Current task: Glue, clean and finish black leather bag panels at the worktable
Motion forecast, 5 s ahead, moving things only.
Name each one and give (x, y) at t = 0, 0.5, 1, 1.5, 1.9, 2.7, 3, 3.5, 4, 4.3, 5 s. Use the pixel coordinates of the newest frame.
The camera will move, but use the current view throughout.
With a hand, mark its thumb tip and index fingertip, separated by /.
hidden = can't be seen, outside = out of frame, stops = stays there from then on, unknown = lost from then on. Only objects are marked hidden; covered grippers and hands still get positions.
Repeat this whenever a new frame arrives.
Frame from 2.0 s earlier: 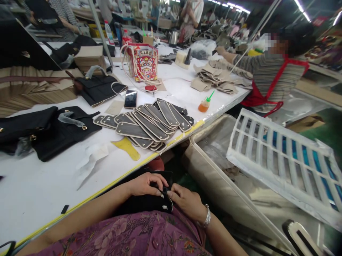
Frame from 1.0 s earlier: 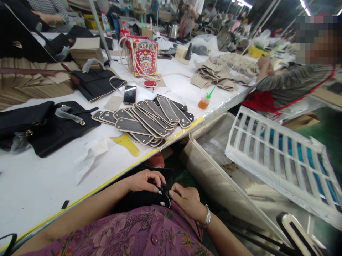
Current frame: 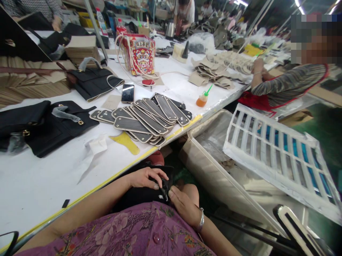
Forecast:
black leather handbag: (145, 195) (145, 197) (151, 190) (155, 191) (153, 190) (150, 188) (149, 187) (148, 189) (150, 190) (150, 190) (153, 190)
left hand: (159, 189)/(162, 189) (160, 190)/(163, 189) (171, 160)/(173, 159) (171, 166)/(174, 167) (169, 167)/(172, 170) (162, 169)/(167, 169) (159, 168)/(164, 169) (163, 170)/(167, 172) (169, 171)/(171, 170) (173, 174)/(181, 159) (181, 180)/(187, 170)
right hand: (169, 191)/(167, 197) (167, 191)/(167, 195) (189, 168)/(189, 177) (185, 177)/(184, 184) (182, 176)/(181, 182) (182, 176)/(181, 183) (180, 176)/(182, 187) (180, 179)/(182, 187) (180, 178)/(180, 187) (182, 178)/(181, 184) (187, 182)/(185, 188)

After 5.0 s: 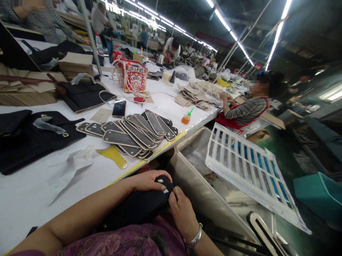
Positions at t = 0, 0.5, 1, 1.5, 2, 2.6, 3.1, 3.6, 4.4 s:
black leather handbag: (140, 205) (148, 201) (157, 202) (149, 198) (147, 193) (152, 189) (151, 187) (147, 190) (147, 194)
left hand: (168, 192)/(173, 183) (170, 183)/(175, 161) (171, 186)/(176, 158) (159, 183)/(163, 159) (161, 174)/(163, 158) (158, 160)/(161, 159) (162, 160)/(166, 155) (163, 160)/(165, 156) (164, 161)/(166, 161)
right hand: (173, 194)/(171, 200) (180, 180)/(174, 180) unknown

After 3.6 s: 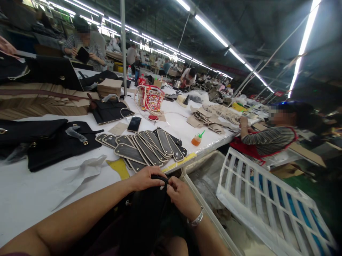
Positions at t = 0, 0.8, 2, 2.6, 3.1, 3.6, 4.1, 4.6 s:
black leather handbag: (144, 215) (144, 221) (143, 219) (142, 224) (147, 224) (144, 226) (137, 228) (131, 214)
left hand: (165, 184)/(168, 179) (167, 186)/(169, 185) (159, 190)/(166, 182) (162, 189)/(162, 185) (153, 192)/(160, 181) (156, 190)/(158, 185) (154, 198)/(160, 191) (153, 202)/(153, 194)
right hand: (168, 185)/(169, 189) (168, 188)/(169, 195) (162, 189)/(164, 199) (161, 191)/(165, 198) (166, 191)/(165, 198) (164, 191)/(166, 201) (158, 196)/(160, 202) (154, 192)/(157, 195)

